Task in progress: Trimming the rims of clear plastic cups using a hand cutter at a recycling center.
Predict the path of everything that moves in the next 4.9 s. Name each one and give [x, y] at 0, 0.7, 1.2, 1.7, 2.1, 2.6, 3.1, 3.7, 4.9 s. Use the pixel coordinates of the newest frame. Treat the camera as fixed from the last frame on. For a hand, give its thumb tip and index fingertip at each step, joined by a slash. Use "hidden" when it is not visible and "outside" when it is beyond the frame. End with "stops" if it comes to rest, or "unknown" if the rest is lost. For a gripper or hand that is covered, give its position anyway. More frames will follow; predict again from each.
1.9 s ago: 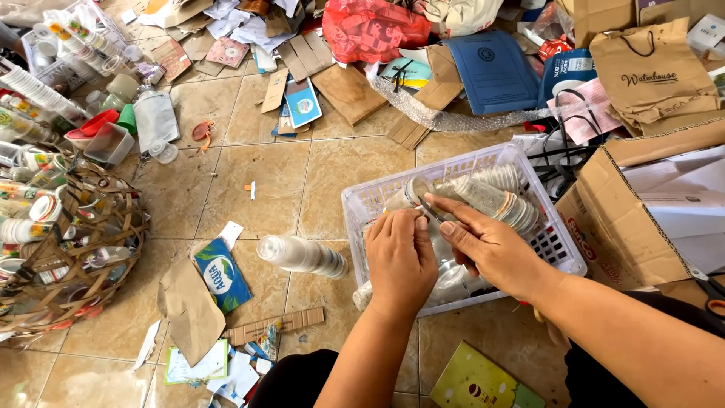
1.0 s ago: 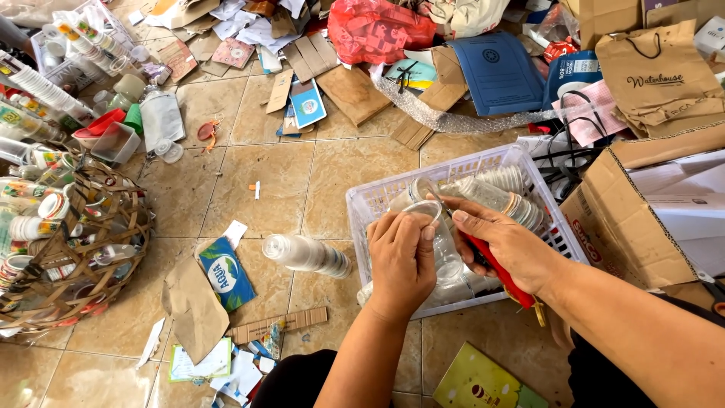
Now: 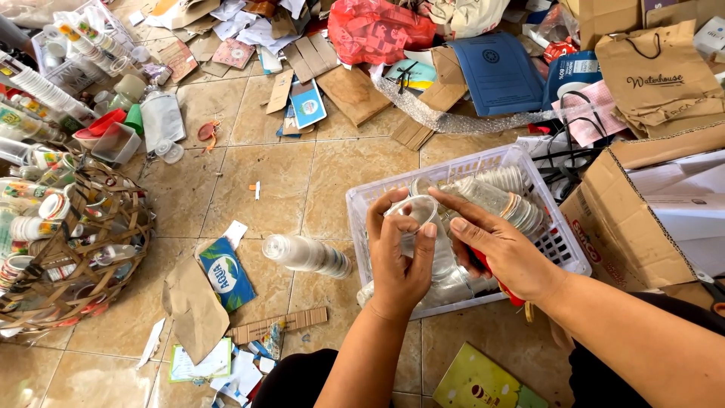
red-handled hand cutter: [481, 260] [483, 258] [483, 256] [476, 259] [474, 259] [478, 256] [465, 241] [468, 233] [475, 255]
left hand: [430, 223]/[415, 233] [440, 229]/[419, 243] [441, 239]/[417, 252] [439, 223]/[396, 195] [443, 222]/[402, 198] [448, 227]/[407, 200] [403, 206]/[404, 197] [401, 200]/[408, 205] [416, 214]/[398, 197]

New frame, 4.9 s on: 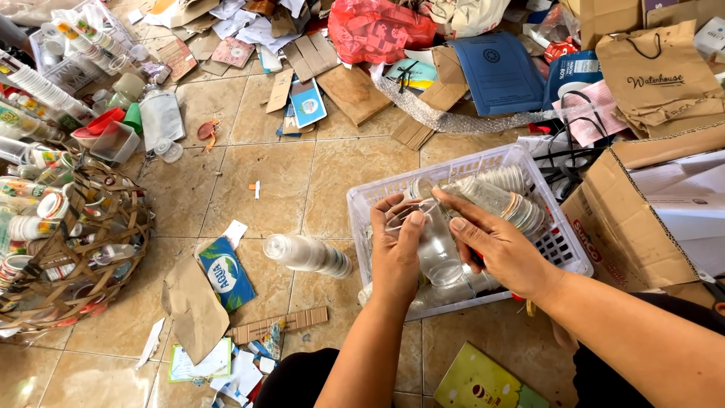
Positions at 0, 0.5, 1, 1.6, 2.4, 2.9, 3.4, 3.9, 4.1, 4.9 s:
left hand: [417, 213]/[399, 197] [427, 221]/[395, 196] [427, 229]/[397, 194] [436, 234]/[394, 194] [439, 236]/[393, 196] [443, 235]/[392, 201] [445, 240]/[395, 200] [440, 243]/[395, 198] [439, 244]/[395, 200] [426, 241]/[389, 200]

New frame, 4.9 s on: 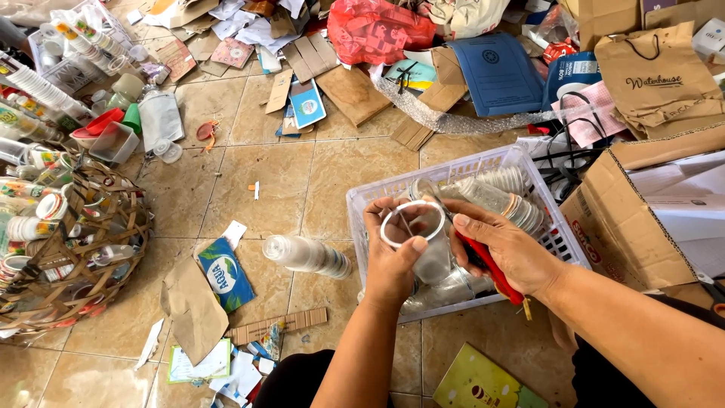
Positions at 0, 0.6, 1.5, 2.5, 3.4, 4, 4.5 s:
left hand: [426, 241]/[390, 199] [442, 237]/[400, 193] [435, 237]/[408, 192] [443, 250]/[422, 201] [433, 245]/[405, 201] [432, 238]/[402, 198] [443, 239]/[403, 193]
right hand: [462, 217]/[436, 200] [457, 217]/[435, 197] [463, 215]/[437, 197] [472, 217]/[450, 204] [465, 220]/[436, 199] stops

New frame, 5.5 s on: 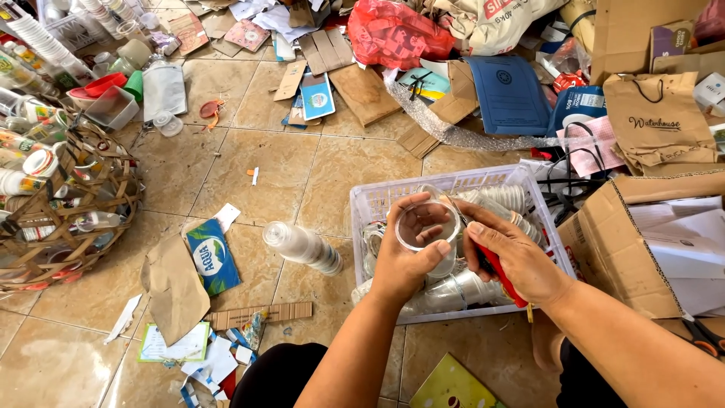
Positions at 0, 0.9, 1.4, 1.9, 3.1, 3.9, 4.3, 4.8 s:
red-handled hand cutter: [491, 260] [490, 262] [492, 261] [492, 260] [493, 260] [499, 240] [506, 238] [527, 237]
clear plastic cup: [431, 235] [431, 236] [433, 239] [436, 239] [434, 242] [418, 231] [435, 231] [464, 205]
left hand: [453, 247]/[425, 196] [444, 245]/[420, 191] [443, 247]/[428, 195] [435, 242]/[416, 200] [439, 252]/[431, 194] [434, 222]/[407, 199] [464, 240]/[417, 201] [468, 242]/[414, 201]
right hand: [477, 225]/[452, 204] [475, 228]/[452, 205] [476, 227]/[451, 206] [480, 224]/[454, 205] [475, 225]/[450, 207] [467, 249]/[475, 199] [470, 215]/[471, 214] [495, 211]/[500, 205]

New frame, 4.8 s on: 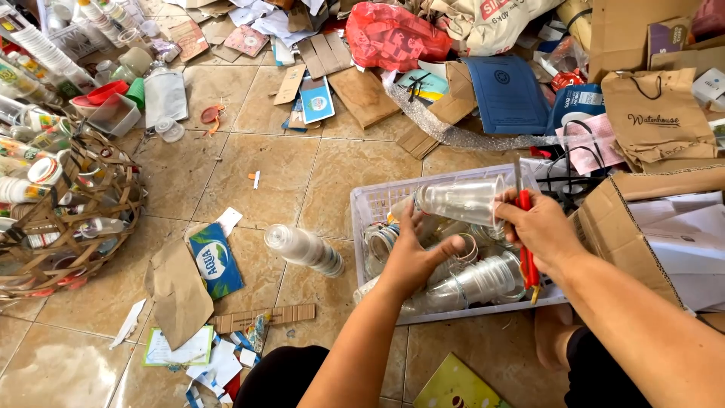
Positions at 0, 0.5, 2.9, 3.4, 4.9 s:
red-handled hand cutter: [526, 232] [503, 256] hidden hidden [486, 295]
clear plastic cup: [462, 202] [434, 202] hidden [424, 231] [415, 241]
left hand: [466, 239]/[412, 199] [439, 216]/[403, 200] unknown
right hand: [494, 207]/[498, 201] [464, 232]/[465, 205] [406, 235]/[409, 212] [460, 262]/[455, 228] [460, 242]/[447, 211]

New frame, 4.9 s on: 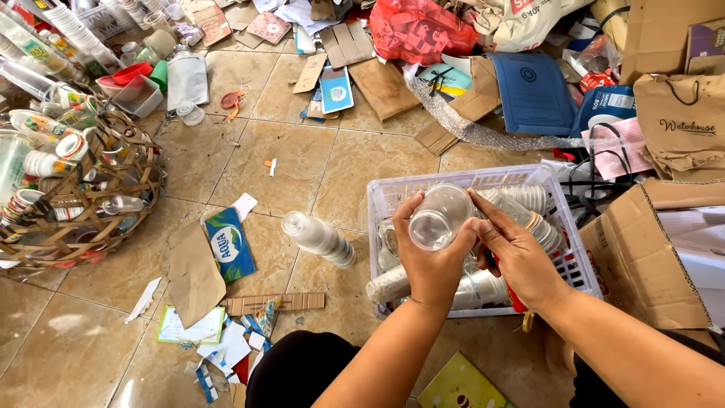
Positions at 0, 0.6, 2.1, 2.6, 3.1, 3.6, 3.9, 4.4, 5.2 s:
red-handled hand cutter: [505, 275] [500, 272] [560, 234] [588, 253] [567, 278] [599, 248] [615, 252] [555, 240] [538, 223]
clear plastic cup: [439, 219] [445, 217] [320, 230] stops
clear plastic cup: [485, 290] [485, 290] [485, 290] [485, 290] [552, 282] [584, 253] [631, 268] [586, 293] [528, 269]
left hand: [481, 222]/[419, 200] [477, 216]/[430, 203] [309, 216]/[282, 206] [419, 241]/[410, 223] [523, 302]/[514, 262] [540, 293]/[517, 240] [580, 283]/[536, 221] [514, 280]/[488, 224] [489, 276]/[470, 227]
right hand: [483, 223]/[472, 193] [478, 215]/[465, 191] [530, 204]/[528, 197] [551, 234]/[546, 221] [541, 272]/[539, 259] [566, 242]/[564, 233] [570, 247]/[567, 234] [528, 251]/[525, 238] [523, 230]/[513, 224]

